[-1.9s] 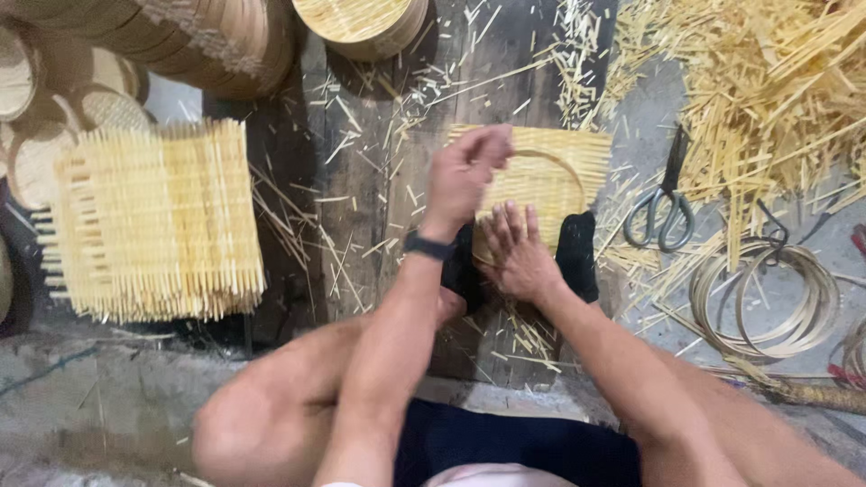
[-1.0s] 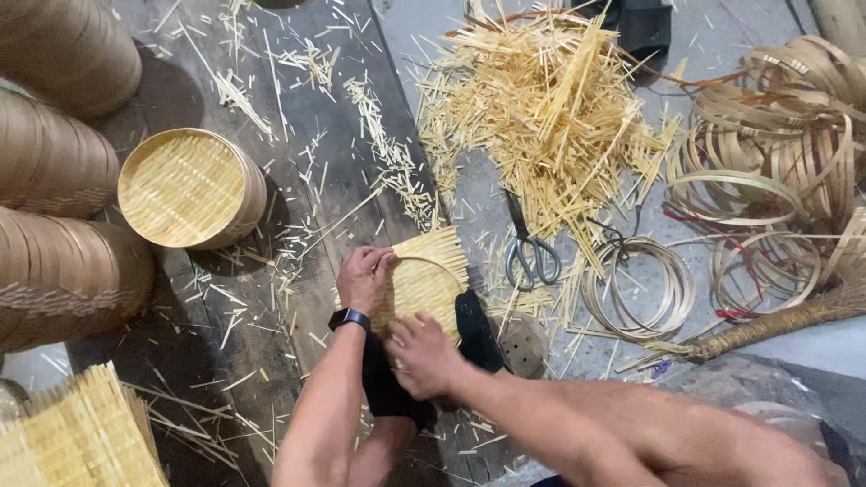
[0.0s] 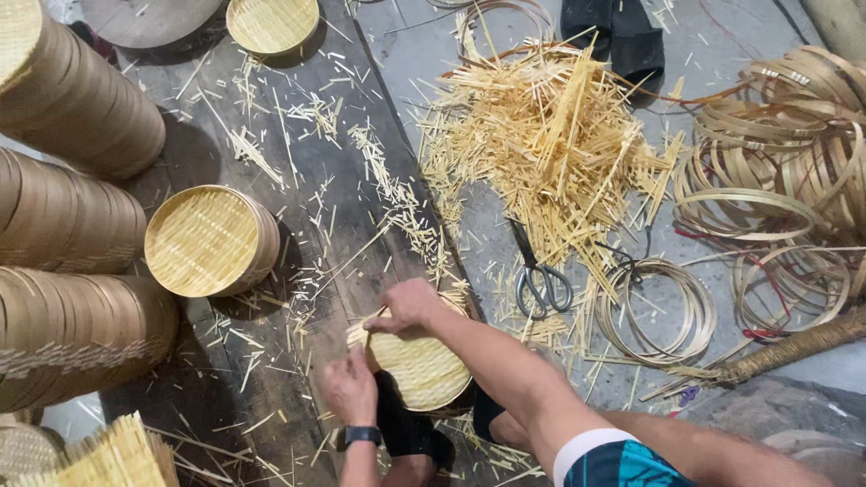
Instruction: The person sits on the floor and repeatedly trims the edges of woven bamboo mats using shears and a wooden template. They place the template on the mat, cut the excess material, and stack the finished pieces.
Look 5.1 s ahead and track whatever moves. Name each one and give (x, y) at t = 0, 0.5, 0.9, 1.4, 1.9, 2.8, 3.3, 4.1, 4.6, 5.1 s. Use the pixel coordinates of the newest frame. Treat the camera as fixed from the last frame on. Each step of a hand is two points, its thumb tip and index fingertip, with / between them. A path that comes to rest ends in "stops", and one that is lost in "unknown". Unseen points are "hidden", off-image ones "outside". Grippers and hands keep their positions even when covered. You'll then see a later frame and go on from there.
metal shears: (534, 272) (534, 272) (534, 272) (534, 272) (534, 272) (534, 272) (534, 272) (502, 294) (502, 319) (483, 337)
round wooden template with handle: hidden hidden hidden hidden hidden (423, 371) (409, 384) (422, 354) (413, 350) (410, 350)
woven bamboo mat: (417, 352) (413, 359) (422, 361) (412, 341) (414, 343) (467, 386) (396, 344) (461, 376) (455, 359) (455, 360)
thin bamboo hoop: (419, 354) (417, 360) (422, 360) (411, 348) (413, 349) (423, 372) (409, 386) (423, 355) (413, 351) (411, 352)
left hand: (356, 349)/(349, 349) (361, 358)/(363, 358) (364, 369)/(360, 381) (350, 357)/(341, 356) (385, 317)/(376, 317) (416, 420)/(418, 403) (315, 392)/(312, 391) (450, 363)/(392, 340) (432, 368)/(399, 330) (426, 375)/(405, 329)
right hand: (365, 328)/(397, 313) (350, 332)/(376, 293) (361, 366)/(377, 344) (368, 387)/(362, 340) (408, 421)/(387, 387) (686, 378)/(683, 353) (426, 417)/(367, 386) (503, 315)/(520, 296) (496, 355)/(500, 347) (480, 359)/(497, 355)

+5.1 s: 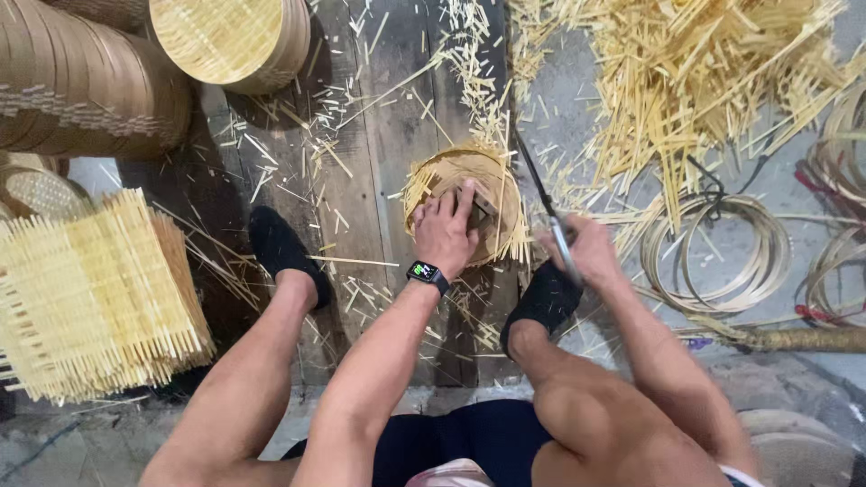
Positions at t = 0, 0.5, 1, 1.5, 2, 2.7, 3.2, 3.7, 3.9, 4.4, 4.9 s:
metal shears: (552, 216) (545, 195) (551, 197) (540, 190) (544, 188) (534, 187) (530, 187) stops
woven bamboo mat: (509, 230) (507, 242) (502, 253) (494, 262) (444, 181) (419, 196) (422, 188) (439, 168) (397, 211) (397, 198) (408, 182)
left hand: (473, 234)/(465, 179) (472, 240)/(456, 176) (466, 243)/(466, 178) (460, 243)/(476, 186) (496, 234)/(429, 196) (482, 245)/(437, 186) (472, 257)/(448, 182) (469, 257)/(449, 184) (473, 239)/(424, 182) (462, 249)/(434, 181) (453, 256)/(449, 183)
right hand: (538, 238)/(558, 239) (563, 208)/(577, 200) (550, 215)/(579, 205) (550, 207)/(574, 192) (550, 206)/(578, 191) (553, 195)/(570, 188) (556, 194)/(569, 190) (553, 193)/(564, 180) (544, 205)/(573, 186) (549, 196)/(564, 187) (549, 195)/(569, 186)

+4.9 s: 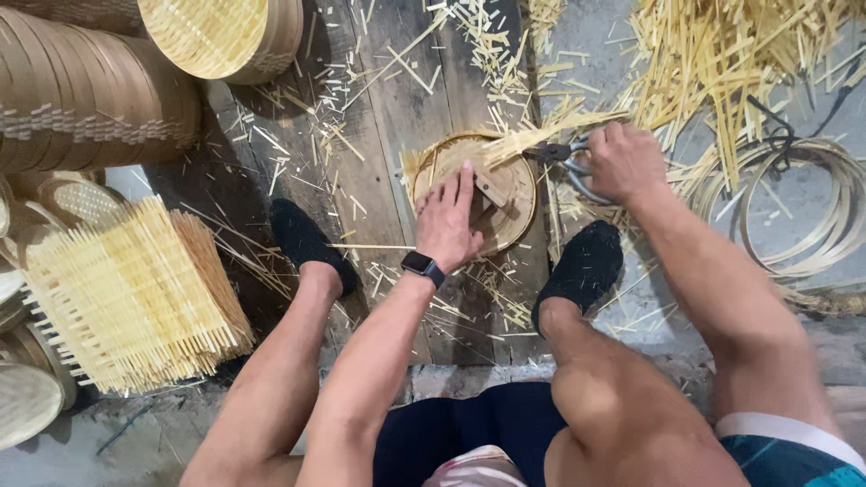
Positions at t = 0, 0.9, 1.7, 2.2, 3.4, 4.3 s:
metal shears: (555, 153) (554, 149) (549, 150) (543, 152) (662, 121) (662, 121)
round wooden template with handle: (475, 192) (467, 187) (478, 193) (476, 200) (480, 217) (494, 213)
woven bamboo mat: (419, 165) (458, 130) (477, 140) (474, 147) (485, 163) (486, 162)
thin bamboo hoop: (475, 192) (467, 187) (477, 192) (475, 200) (482, 211) (489, 213)
left hand: (476, 238)/(463, 161) (496, 207)/(445, 164) (490, 234)/(475, 162) (478, 248)/(494, 169) (472, 165)/(465, 157) (445, 192)/(442, 190)
right hand: (583, 160)/(607, 147) (580, 162)/(603, 149) (571, 162)/(595, 146) (574, 159)/(595, 146) (533, 191)/(540, 181) (549, 218)/(552, 213)

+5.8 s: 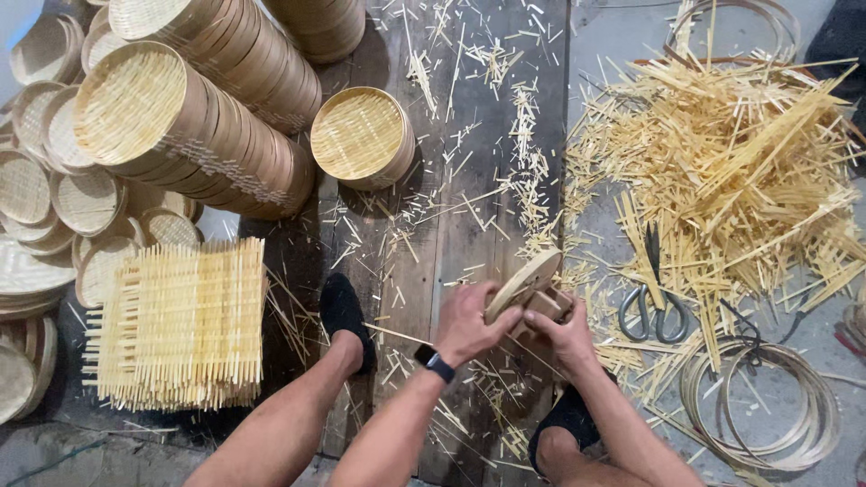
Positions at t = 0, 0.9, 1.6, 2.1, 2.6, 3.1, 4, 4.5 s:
round wooden template with handle: (533, 295) (576, 322) (497, 299) (490, 285) stops
woven bamboo mat: (521, 280) (466, 331) (431, 66) hidden hidden hidden hidden hidden
thin bamboo hoop: (522, 285) (466, 331) (431, 66) hidden hidden hidden hidden hidden
woven bamboo mat: (180, 322) (180, 322) (180, 322) (185, 321) (189, 319) (169, 322) (184, 304) (62, 301)
left hand: (514, 305)/(502, 281) (420, 333)/(425, 340) (462, 286)/(459, 283) (267, 302)/(228, 301) (268, 316)/(234, 319) (216, 325)/(201, 317) (121, 362)/(115, 373) outside
right hand: (527, 315)/(562, 289) (595, 343)/(605, 313) (542, 305)/(529, 305) (554, 313)/(547, 318) (561, 317)/(552, 320) stops

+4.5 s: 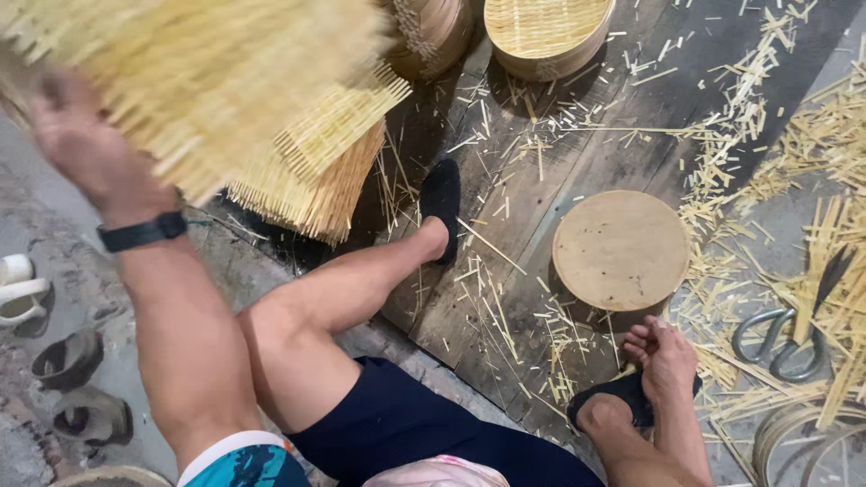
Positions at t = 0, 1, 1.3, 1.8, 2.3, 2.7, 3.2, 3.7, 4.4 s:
woven bamboo mat: (203, 68) (636, 243) (637, 244) (649, 275) stops
thin bamboo hoop: hidden hidden hidden outside outside (758, 388) (745, 303) (676, 348) (663, 311)
left hand: (57, 78)/(77, 65) (555, 231)/(545, 212) (553, 232)/(544, 210) (525, 205)/(519, 194) (642, 264)/(643, 250) (655, 246)/(687, 270) (598, 250)/(615, 265) (629, 241)/(611, 268) (590, 222)/(572, 249)
right hand: (661, 323)/(649, 319) (670, 290)/(685, 290) (682, 295)/(705, 292) outside outside outside outside/(857, 355) (858, 361)/(803, 403) (828, 345)/(788, 382)

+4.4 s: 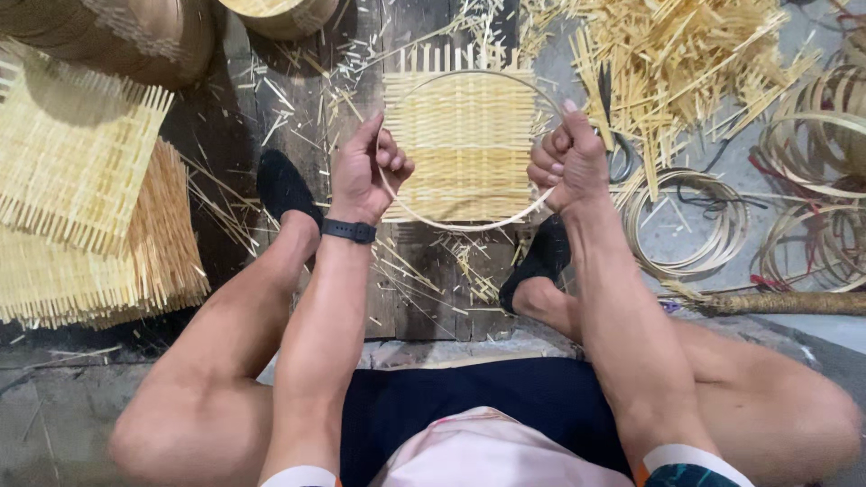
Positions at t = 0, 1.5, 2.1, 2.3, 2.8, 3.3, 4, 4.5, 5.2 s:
woven bamboo mat: (460, 138) (460, 138) (460, 138) (460, 138) (459, 125) (463, 124) (456, 143) (460, 133) (450, 156)
thin bamboo hoop: (470, 149) (462, 154) (460, 152) (459, 156) (456, 150) (456, 149) (456, 154) (461, 142) (458, 165)
left hand: (374, 111)/(376, 143) (404, 155)/(398, 153) (401, 156)/(396, 153) (401, 159)/(396, 154) (440, 103)/(435, 101) (440, 105)/(435, 104) (450, 101)/(444, 108) (430, 90)/(424, 70) (409, 149)/(403, 155)
right hand: (573, 101)/(570, 145) (518, 144)/(523, 143) (518, 145)/(524, 142) (513, 146)/(521, 145) (434, 218)/(430, 168) (431, 206)/(425, 169) (475, 102)/(476, 110) (436, 91)/(449, 98) (415, 111)/(421, 114)

